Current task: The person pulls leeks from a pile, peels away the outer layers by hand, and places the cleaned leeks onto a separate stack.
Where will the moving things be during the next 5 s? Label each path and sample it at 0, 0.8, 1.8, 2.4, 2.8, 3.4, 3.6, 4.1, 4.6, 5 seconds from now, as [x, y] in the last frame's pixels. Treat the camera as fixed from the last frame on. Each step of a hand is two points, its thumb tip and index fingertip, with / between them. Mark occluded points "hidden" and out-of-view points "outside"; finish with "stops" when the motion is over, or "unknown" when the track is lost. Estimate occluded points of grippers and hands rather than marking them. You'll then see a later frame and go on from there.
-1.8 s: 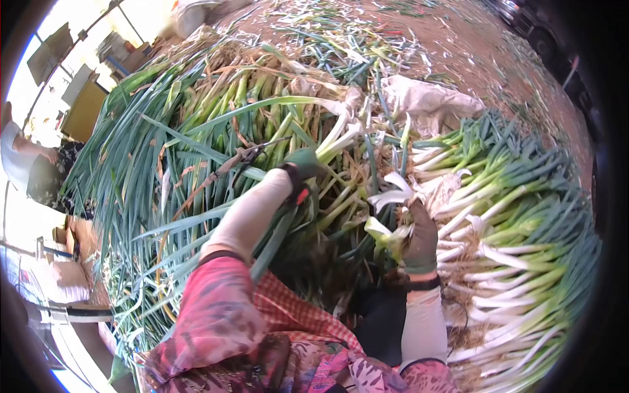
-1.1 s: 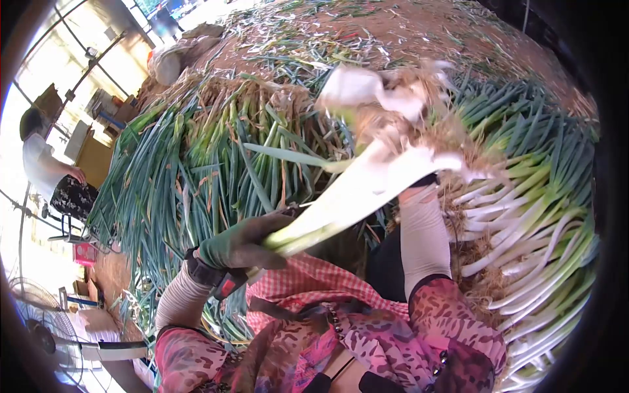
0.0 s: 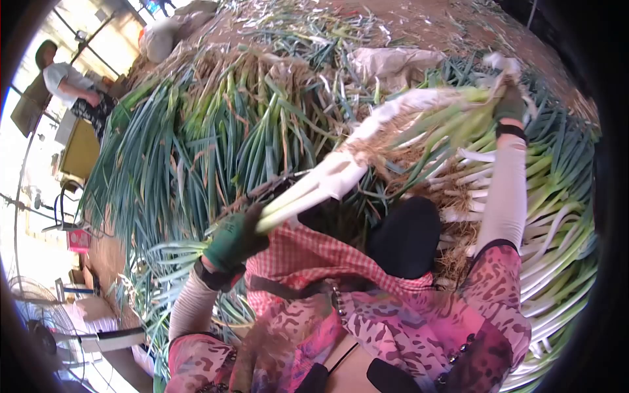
bunch of leeks: [283, 208] [298, 198] [295, 204] [215, 185] [186, 149] [179, 157] [193, 154] [149, 179] [206, 207] [248, 205]
handful of leek peelings: [477, 100] [376, 117] [374, 105] [479, 93] [311, 255] [244, 185] [246, 191] [346, 121] [293, 11] hidden
left hand: [264, 233]/[269, 209] [290, 220]/[284, 201] [278, 233]/[275, 211] [227, 204]/[224, 188] [196, 160]/[204, 150] [180, 152]/[200, 136] [199, 147]/[212, 123] [156, 182]/[153, 160] [218, 225]/[221, 219] [259, 232]/[265, 206]
right hand: [484, 74]/[484, 67] [354, 139]/[367, 122] [384, 96]/[374, 78] [470, 86]/[463, 80] [293, 250]/[275, 220] [249, 218]/[231, 208] [226, 221]/[226, 203] [291, 149]/[284, 129] [281, 21]/outside [270, 171]/[235, 160]

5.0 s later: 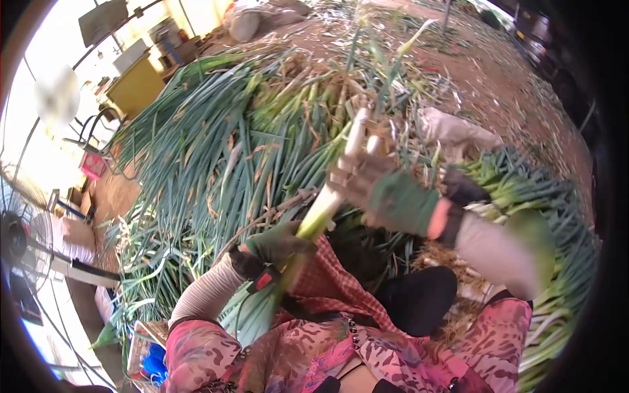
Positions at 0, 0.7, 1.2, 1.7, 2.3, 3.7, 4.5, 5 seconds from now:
bunch of leeks: hidden hidden hidden hidden hidden [392, 203] [416, 165] [457, 181]
left hand: [317, 250]/[327, 227] [316, 241]/[327, 167] [396, 223]/[406, 214] [343, 198]/[344, 195] [323, 187]/[308, 176] [353, 157]/[362, 148] [423, 148]/[428, 146] [465, 190]/[461, 183]

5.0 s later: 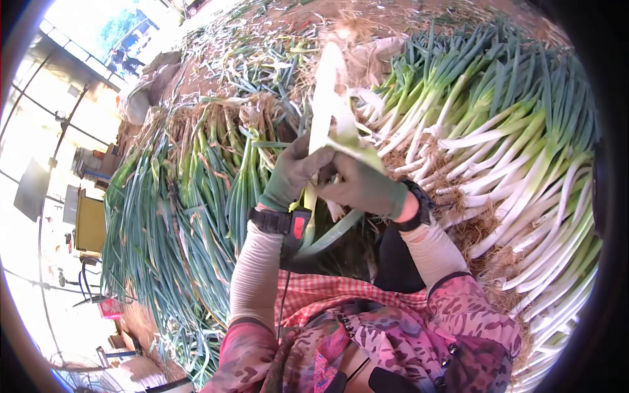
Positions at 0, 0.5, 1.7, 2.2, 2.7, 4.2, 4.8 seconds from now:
bunch of leeks: [318, 147] [334, 172] [275, 182] [229, 184] [212, 184] [233, 161] [237, 160]
handful of leek peelings: hidden hidden [432, 64] [394, 98] [416, 156] hidden hidden
left hand: [330, 152]/[332, 140] [343, 187]/[341, 172] [296, 193]/[299, 181] [247, 180]/[244, 174] [217, 176]/[220, 177] [237, 166]/[243, 155] [238, 165]/[247, 160]
right hand: [323, 191]/[317, 167] [342, 160]/[341, 128] [443, 7]/[430, 1] [382, 77]/[370, 73] [418, 162]/[419, 157] [242, 136]/[239, 125] outside

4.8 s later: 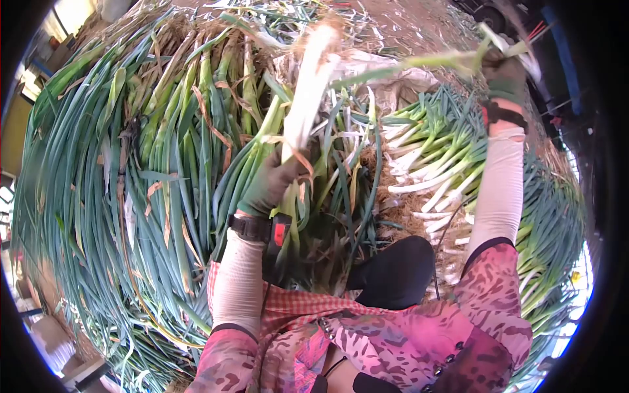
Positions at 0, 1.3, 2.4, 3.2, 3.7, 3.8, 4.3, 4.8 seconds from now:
bunch of leeks: [295, 142] [298, 158] [272, 144] [281, 153] [282, 154] [282, 155] [289, 155] [295, 159]
left hand: [301, 156]/[306, 149] [299, 159]/[307, 146] [282, 152]/[280, 150] [294, 157]/[292, 154] [295, 158]/[293, 152] [296, 158]/[294, 153] [305, 158]/[303, 148] [306, 172]/[308, 158]
right hand: [490, 40]/[482, 31] [299, 196]/[300, 187] [514, 63]/[506, 63] [385, 37]/[386, 39] [328, 149]/[328, 150] [343, 125]/[343, 126] [309, 193]/[312, 189] [318, 147]/[311, 128]

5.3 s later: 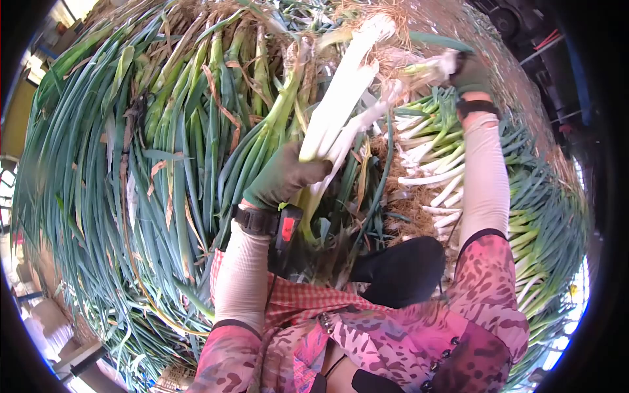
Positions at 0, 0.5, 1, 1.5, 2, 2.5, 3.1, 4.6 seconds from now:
bunch of leeks: [319, 147] [311, 140] [299, 138] [287, 133] [296, 128] [302, 133] [307, 136] [338, 155]
left hand: [329, 166]/[331, 154] [322, 155]/[322, 143] [312, 157]/[313, 142] [302, 145]/[306, 132] [311, 139]/[312, 129] [316, 142]/[317, 135] [331, 146]/[321, 126] [349, 186]/[351, 171]
right hand: [459, 49]/[455, 47] [340, 134]/[329, 136] [448, 132]/[446, 136] [399, 29]/[394, 25] [322, 167]/[325, 159] [372, 147]/[371, 147] [325, 184]/[332, 165] [463, 4]/outside

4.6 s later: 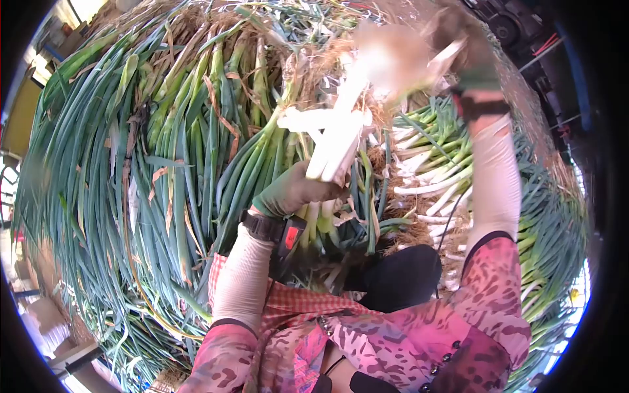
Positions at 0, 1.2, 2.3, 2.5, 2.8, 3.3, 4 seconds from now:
bunch of leeks: [329, 165] [288, 152] [301, 150] [311, 153] [304, 159] [313, 156] [305, 153]
handful of leek peelings: [442, 54] [436, 97] [441, 62] [447, 59] [360, 63] [390, 49] [382, 205]
left hand: [339, 194]/[342, 180] [307, 153]/[308, 149] [321, 167]/[319, 146] [331, 171]/[332, 147] [323, 180]/[330, 152] [326, 176]/[330, 160] [321, 165]/[325, 155]
right hand: [451, 14]/[431, 5] [444, 98]/[433, 85] [489, 5]/[471, 8] [481, 12]/[474, 24] [398, 26]/[383, 25] [423, 19]/[411, 26] [381, 188]/[376, 184]

